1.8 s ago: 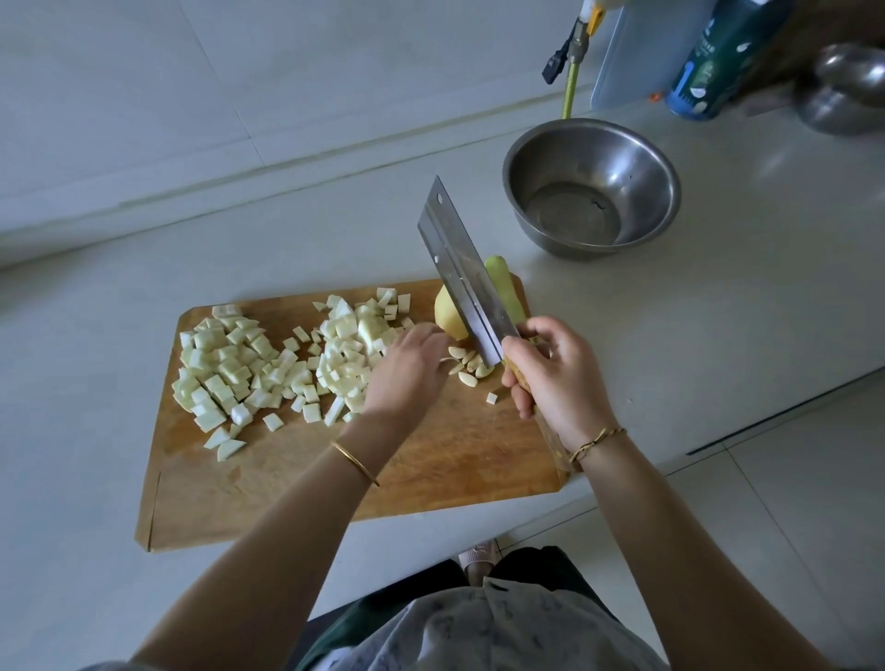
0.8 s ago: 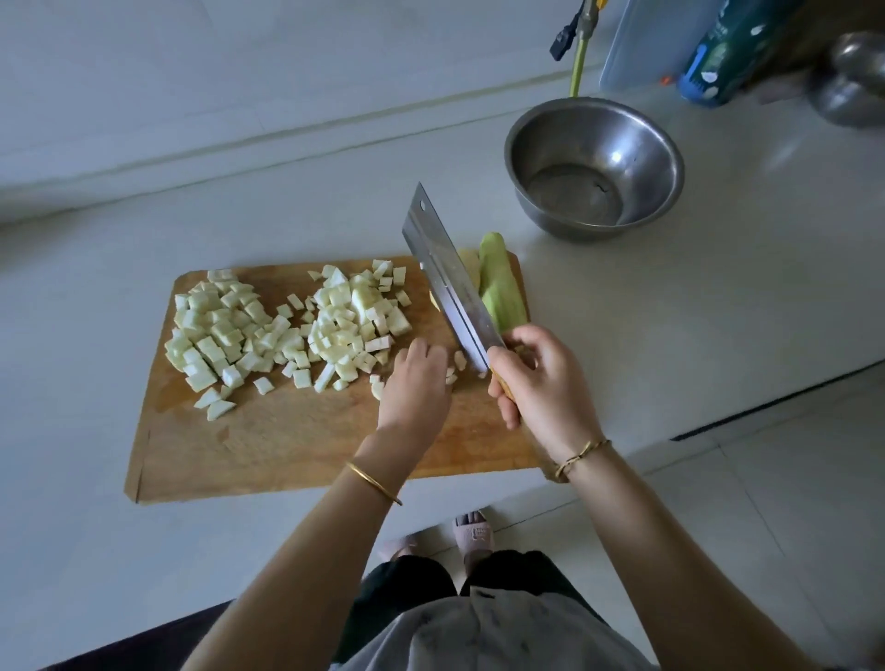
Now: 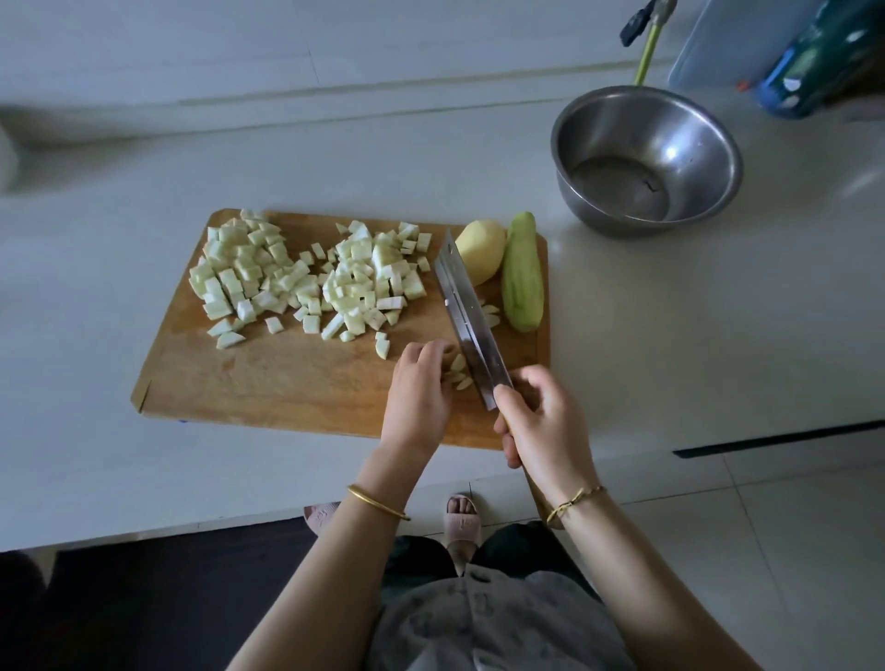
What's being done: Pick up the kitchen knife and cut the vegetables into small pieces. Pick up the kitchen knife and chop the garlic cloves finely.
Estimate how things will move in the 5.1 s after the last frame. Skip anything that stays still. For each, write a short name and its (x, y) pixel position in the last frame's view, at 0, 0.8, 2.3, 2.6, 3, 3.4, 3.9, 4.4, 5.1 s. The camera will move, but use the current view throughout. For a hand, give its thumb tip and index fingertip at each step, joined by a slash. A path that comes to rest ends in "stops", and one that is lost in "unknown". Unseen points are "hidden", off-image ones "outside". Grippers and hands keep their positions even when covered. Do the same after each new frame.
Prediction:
steel cleaver with wooden handle: (474, 329) (493, 308) (505, 276) (499, 279) (451, 273) (309, 275) (173, 290) (171, 283) (180, 290)
peeled garlic cloves: (458, 369) (459, 351) (467, 348) (469, 351) (448, 374) (361, 392) (230, 369) (236, 362) (193, 367)
left hand: (436, 381)/(448, 346) (458, 359)/(450, 338) (464, 337)/(472, 326) (477, 357)/(467, 342) (447, 372)/(449, 369) (354, 395)/(361, 382) (222, 371)/(233, 362) (228, 361)/(239, 360) (156, 357)/(163, 338)
right hand: (498, 385)/(498, 382) (521, 372)/(520, 372) (535, 345)/(535, 344) (528, 347)/(531, 348) (488, 345)/(489, 346) (361, 338)/(357, 345) (221, 353)/(211, 353) (215, 345)/(211, 347) (228, 348)/(223, 349)

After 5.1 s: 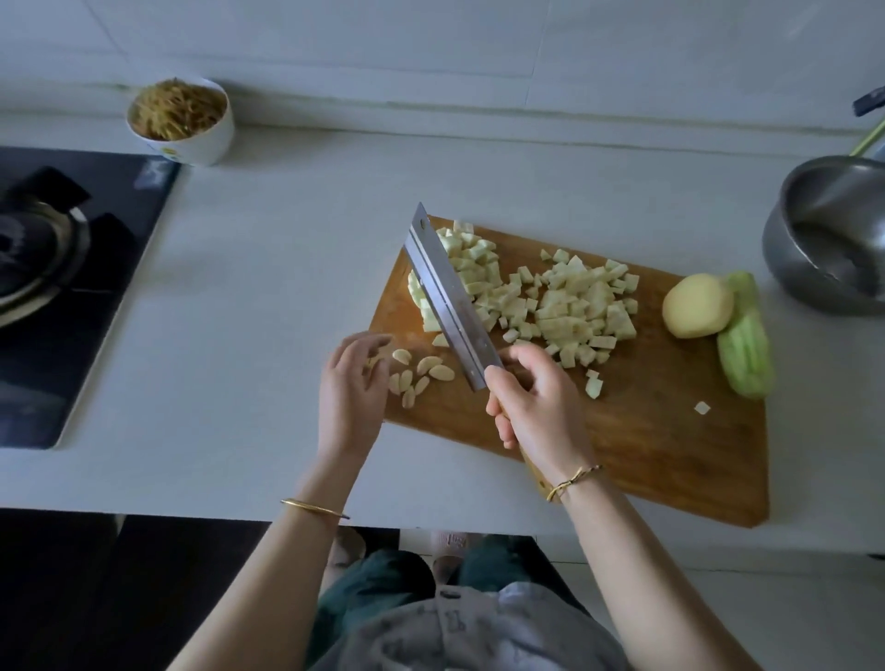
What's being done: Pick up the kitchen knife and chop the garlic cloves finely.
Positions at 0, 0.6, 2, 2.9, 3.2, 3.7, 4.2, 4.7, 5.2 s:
steel cleaver with wooden handle: (455, 304) (465, 302) (393, 305) (401, 296) (406, 287) (398, 292) (405, 283) (398, 291) (392, 281)
peeled garlic cloves: (413, 374) (420, 376) (398, 372) (398, 359) (400, 354) (396, 353) (394, 353) stops
left hand: (383, 357)/(390, 339) (397, 356)/(404, 337) (393, 375)/(391, 358) (397, 357)/(391, 343) (396, 351)/(390, 342) (391, 355)/(391, 350) (393, 356)/(393, 345) (388, 358)/(389, 349) (389, 356)/(388, 352)
right hand: (489, 369)/(488, 370) (503, 369)/(505, 374) (437, 356)/(438, 360) (444, 343)/(455, 359) (435, 328)/(454, 354) (431, 323)/(441, 347) (434, 323)/(435, 347) (432, 330)/(438, 354) (423, 319)/(422, 344)

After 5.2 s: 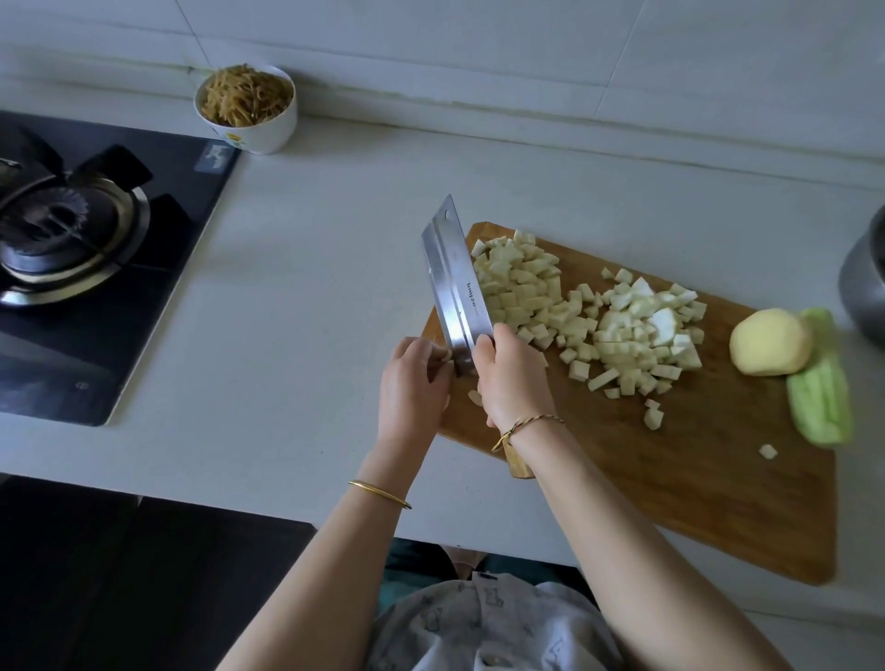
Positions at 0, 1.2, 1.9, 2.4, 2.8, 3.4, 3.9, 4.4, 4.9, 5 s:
steel cleaver with wooden handle: (459, 291) (451, 301) (451, 295) (492, 290) (495, 306) (482, 316) (469, 320) (460, 325) (451, 330) (450, 330)
peeled garlic cloves: (444, 360) (443, 363) (449, 364) (464, 368) (466, 368) (452, 376) (452, 371) (452, 372) (446, 386) (447, 384)
left hand: (441, 365)/(441, 360) (436, 362)/(438, 360) (435, 362)/(437, 368) (439, 362)/(435, 355) (457, 380)/(454, 386) (453, 384)/(446, 366) (440, 386)/(450, 372) (450, 386)/(447, 387) stops
right hand: (486, 332)/(485, 358) (486, 347)/(501, 374) (484, 333)/(486, 360) (531, 339)/(537, 363) (534, 357)/(539, 381) (521, 363)/(529, 391) (509, 362)/(522, 393) (501, 367)/(523, 400) (494, 371)/(520, 401) (494, 371)/(521, 402)

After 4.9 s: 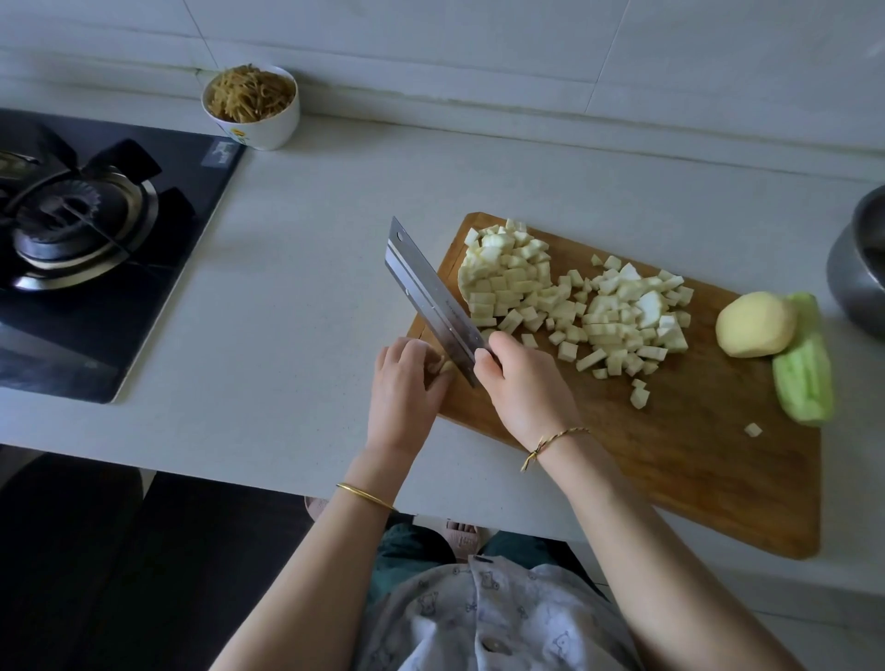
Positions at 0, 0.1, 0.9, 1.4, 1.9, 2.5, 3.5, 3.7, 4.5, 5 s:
steel cleaver with wooden handle: (440, 306) (439, 306) (425, 309) (443, 301) (444, 312) (436, 307) (496, 274) (495, 276) (440, 305) (449, 300)
peeled garlic cloves: (438, 365) (439, 364) (433, 370) (438, 365) (433, 369) hidden (481, 358) (486, 361) (437, 365) (434, 354)
left hand: (444, 368)/(434, 369) (440, 369)/(435, 370) (432, 374)/(430, 372) (436, 372)/(432, 366) (429, 373)/(432, 370) (430, 373)/(429, 371) (457, 367)/(467, 351) (464, 356)/(468, 345) (410, 360)/(410, 354) (426, 359)/(427, 353)
right hand: (482, 347)/(506, 373) (482, 347)/(506, 373) (471, 344)/(486, 369) (486, 341)/(503, 369) (485, 347)/(499, 378) (473, 343)/(481, 372) (542, 321)/(555, 351) (540, 325)/(551, 354) (486, 343)/(499, 369) (494, 335)/(503, 361)

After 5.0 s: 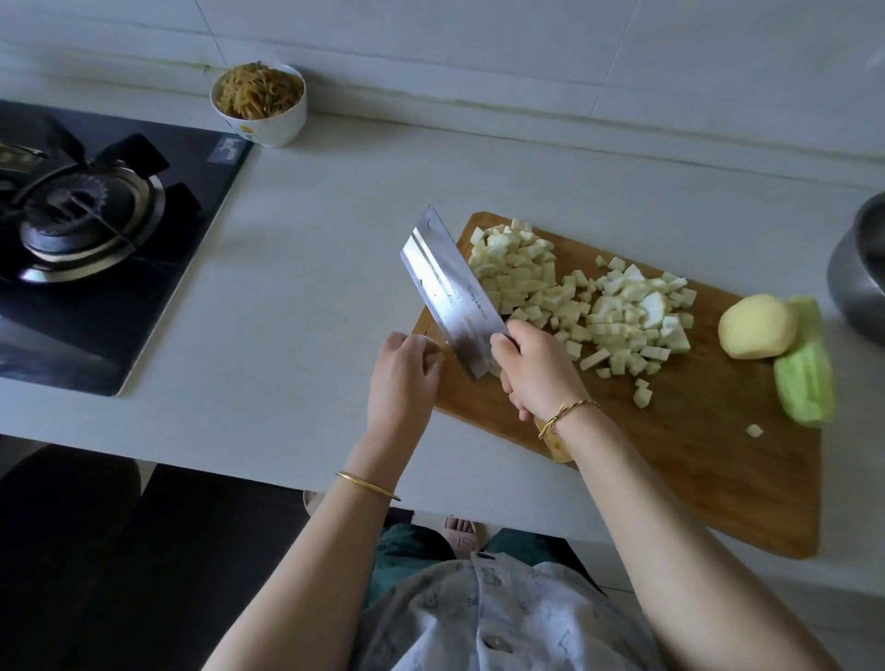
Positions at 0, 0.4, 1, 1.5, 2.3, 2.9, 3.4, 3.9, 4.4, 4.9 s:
steel cleaver with wooden handle: (456, 297) (448, 300) (448, 296) (439, 299) (455, 283) (489, 251) (477, 262) (444, 300) (431, 305) (453, 279)
peeled garlic cloves: (440, 351) (439, 354) hidden hidden (441, 352) (483, 349) (465, 346) (437, 357) (434, 359) (443, 347)
left hand: (431, 356)/(433, 350) (428, 359)/(430, 357) (432, 357)/(430, 363) (425, 362)/(425, 364) (429, 353)/(428, 360) (484, 372)/(487, 354) (456, 365)/(453, 362) (425, 360)/(427, 363) stops
right hand: (500, 333)/(509, 359) (490, 341)/(507, 367) (483, 333)/(491, 361) (477, 340)/(493, 369) (495, 328)/(501, 355) (537, 299)/(543, 327) (523, 310)/(529, 337) (486, 341)/(501, 368) (476, 341)/(492, 366) (490, 327)/(498, 353)

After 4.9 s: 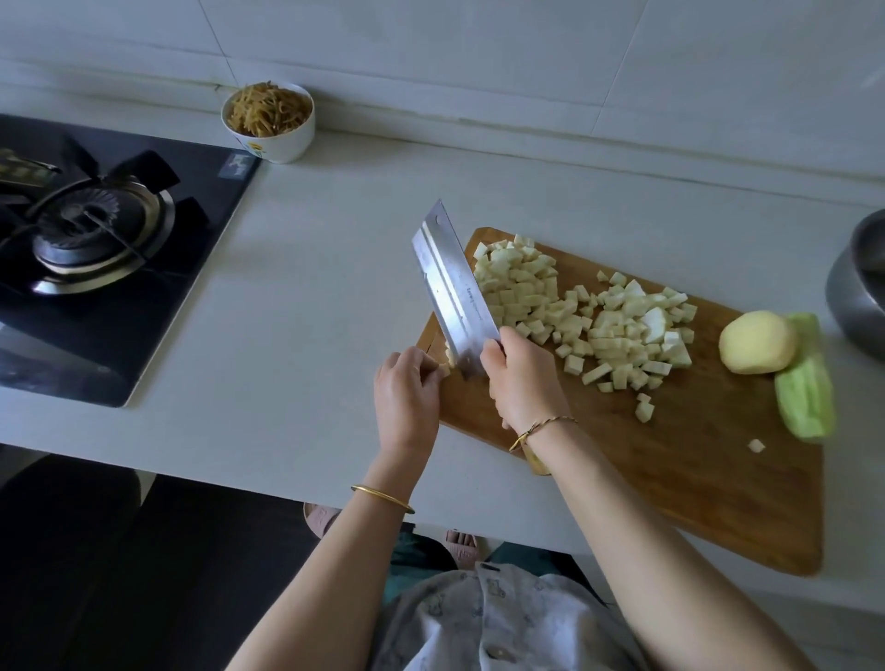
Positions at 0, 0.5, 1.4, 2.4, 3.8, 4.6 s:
steel cleaver with wooden handle: (458, 295) (441, 311) (444, 309) (482, 273) (443, 322) (460, 305)
peeled garlic cloves: (447, 361) (437, 371) (433, 370) (461, 360) (415, 363) (448, 367)
left hand: (435, 371)/(437, 376) (430, 372)/(433, 377) (428, 372)/(435, 373) (436, 360)/(437, 350) (415, 358)/(405, 349) (451, 370)/(444, 356)
right hand: (494, 341)/(502, 367) (480, 345)/(488, 374) (482, 349)/(486, 376) (527, 323)/(534, 347) (490, 356)/(500, 382) (504, 342)/(514, 369)

